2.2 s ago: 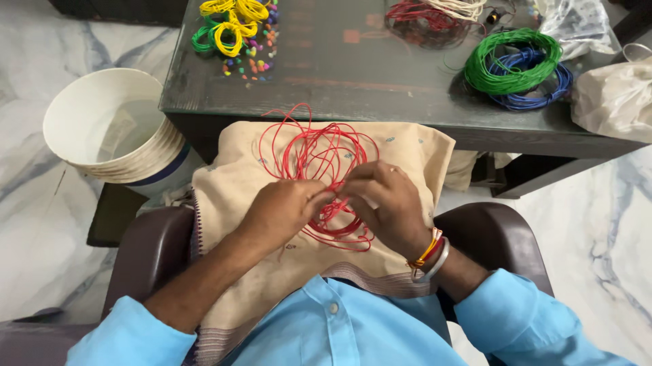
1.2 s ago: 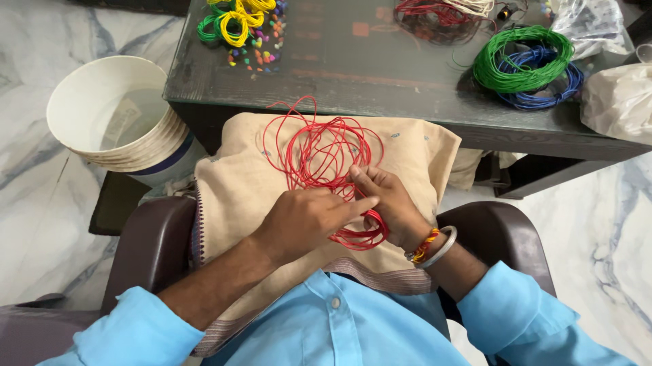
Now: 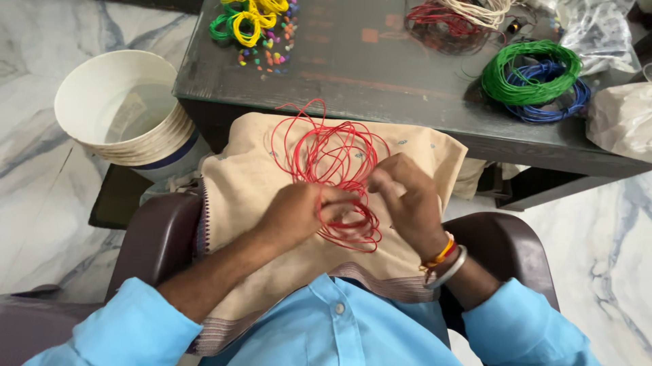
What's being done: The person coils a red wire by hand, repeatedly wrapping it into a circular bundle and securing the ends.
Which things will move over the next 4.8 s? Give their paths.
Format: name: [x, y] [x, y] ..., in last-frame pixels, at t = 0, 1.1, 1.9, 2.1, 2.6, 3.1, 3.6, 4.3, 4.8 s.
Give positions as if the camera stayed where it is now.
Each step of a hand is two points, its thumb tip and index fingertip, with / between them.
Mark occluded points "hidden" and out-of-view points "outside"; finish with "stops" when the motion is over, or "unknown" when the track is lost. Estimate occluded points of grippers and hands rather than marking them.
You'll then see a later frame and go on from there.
small red wire coil: [346, 213] [356, 229] [342, 206] [339, 206] [348, 214] [362, 227] [345, 213] [343, 205] [346, 209]
left hand: [350, 208]/[356, 199] [352, 213]/[357, 205] [343, 192]/[350, 186] [341, 190]/[351, 189] [347, 201]/[353, 196] [358, 223]/[370, 201] [348, 200]/[352, 201] [344, 192]/[356, 192] [348, 200]/[356, 191]
right hand: [367, 187]/[369, 185] [368, 172]/[366, 181] [352, 203]/[357, 165] [354, 197]/[351, 179] [374, 174]/[366, 182] [362, 179]/[358, 203] [358, 208]/[357, 170] [354, 206]/[352, 194] [384, 167]/[369, 175]

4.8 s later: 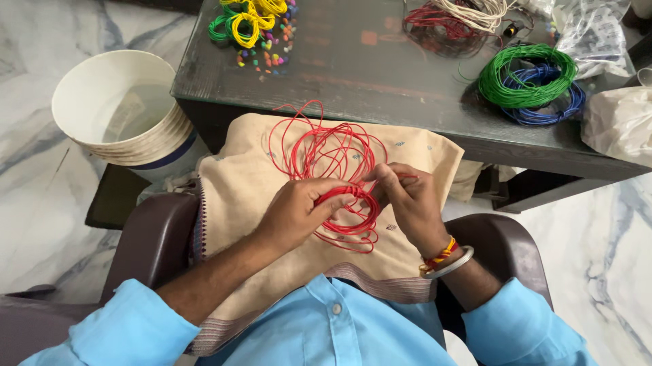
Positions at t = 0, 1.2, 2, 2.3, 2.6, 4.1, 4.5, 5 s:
small red wire coil: [346, 210] [335, 205] [336, 195] [337, 195] [332, 195] [333, 205] stops
left hand: [348, 201]/[356, 192] [340, 192]/[350, 183] [339, 183]/[342, 169] [340, 185]/[347, 162] [334, 184]/[343, 167] [337, 194]/[345, 178] [337, 189]/[344, 174] [339, 194]/[341, 178]
right hand: [385, 168]/[369, 177] [349, 210]/[349, 203] [370, 181]/[370, 168] [381, 175]/[380, 166] [362, 185]/[357, 174] [355, 192]/[361, 191] [359, 194]/[361, 189] [363, 188]/[359, 182]

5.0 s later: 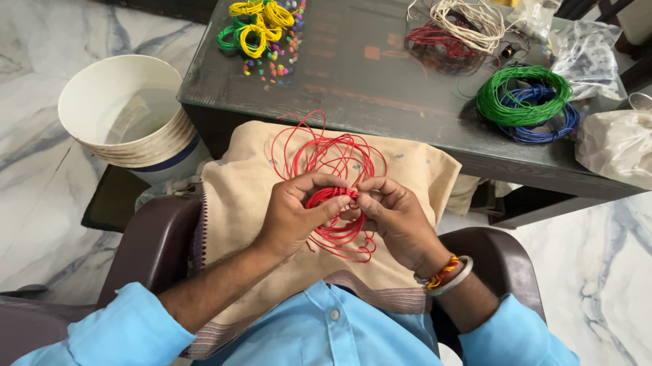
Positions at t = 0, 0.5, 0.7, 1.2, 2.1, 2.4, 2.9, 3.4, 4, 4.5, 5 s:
left hand: [342, 202]/[344, 186] [337, 200]/[346, 183] [336, 198]/[346, 186] [341, 206]/[353, 189] [338, 202]/[341, 190] [344, 207]/[348, 193] [334, 208]/[345, 193] [339, 207]/[341, 191] [336, 204]/[342, 191] [334, 201]/[342, 195] [334, 190]/[339, 186]
right hand: [366, 197]/[361, 191] [363, 192]/[358, 186] [366, 191]/[357, 186] [365, 194]/[363, 196] [366, 199]/[348, 198] [362, 201]/[347, 200] [363, 199]/[347, 203] [361, 198]/[349, 196] [354, 201]/[346, 199] [353, 200]/[344, 199] [348, 210]/[345, 204]

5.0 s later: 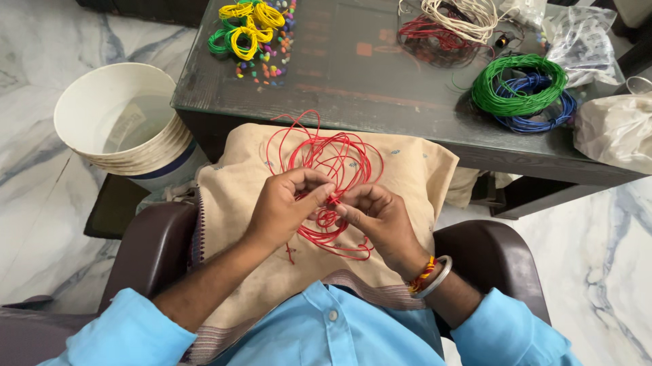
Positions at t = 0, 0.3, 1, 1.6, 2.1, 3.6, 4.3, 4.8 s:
small red wire coil: [321, 216] [322, 216] [323, 213] [321, 225] [330, 214] [339, 211] [336, 209] [344, 201]
left hand: [327, 189]/[332, 185] [328, 190]/[335, 187] [332, 194]/[336, 189] [318, 176]/[321, 176] [336, 193]/[338, 178] [335, 206]/[341, 199] [329, 204]/[336, 199] [335, 197]/[344, 189]
right hand: [342, 209]/[339, 203] [344, 208]/[340, 194] [347, 204]/[347, 186] [339, 221]/[331, 203] [349, 209]/[345, 194] [358, 191]/[345, 198] [360, 191]/[347, 184] [367, 187]/[358, 180]

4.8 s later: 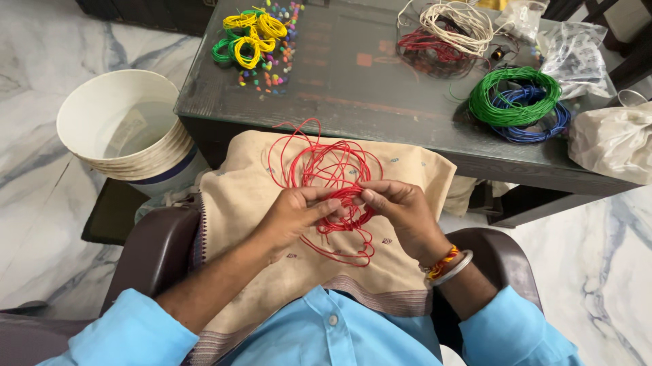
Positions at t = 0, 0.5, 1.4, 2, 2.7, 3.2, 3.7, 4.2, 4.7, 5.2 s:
small red wire coil: [344, 207] [342, 211] [338, 218] [336, 219] [331, 218] [332, 223] [338, 220] [335, 215] [338, 213] [341, 220]
right hand: [367, 193]/[358, 186] [366, 198]/[355, 192] [364, 192]/[358, 191] [359, 193]/[355, 193] [351, 207]/[339, 198] [348, 214]/[348, 209] [354, 207]/[346, 210] [365, 189]/[348, 198] [367, 189]/[347, 194] [360, 195]/[351, 191]

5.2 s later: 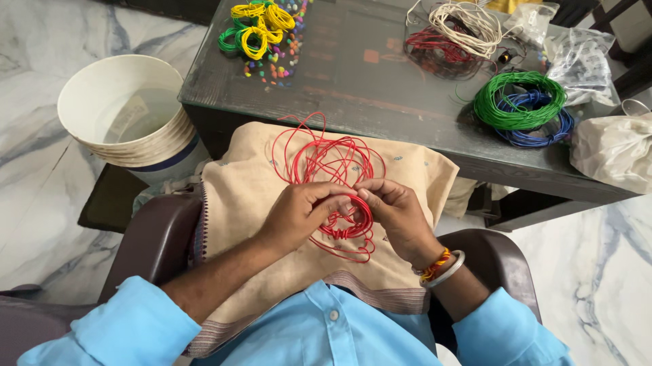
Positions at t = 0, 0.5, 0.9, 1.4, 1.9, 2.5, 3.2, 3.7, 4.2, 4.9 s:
small red wire coil: [345, 216] [338, 209] [340, 211] [341, 216] [348, 210] [338, 218] [341, 211] [338, 222] [361, 260] [337, 251]
left hand: [346, 201]/[353, 195] [342, 196]/[331, 188] [341, 198]/[334, 192] [338, 191]/[328, 183] [347, 206]/[356, 194] [337, 210]/[339, 196] [338, 204]/[342, 166] [333, 196]/[345, 191] [341, 239]/[352, 234] [335, 218]/[332, 212]
right hand: [365, 191]/[357, 188] [357, 201]/[347, 191] [358, 198]/[348, 193] [353, 198]/[346, 197] [367, 190]/[358, 187] [350, 203]/[343, 198] [352, 205]/[348, 196] [352, 205]/[344, 200] [357, 235]/[347, 235] [343, 231]/[338, 226]

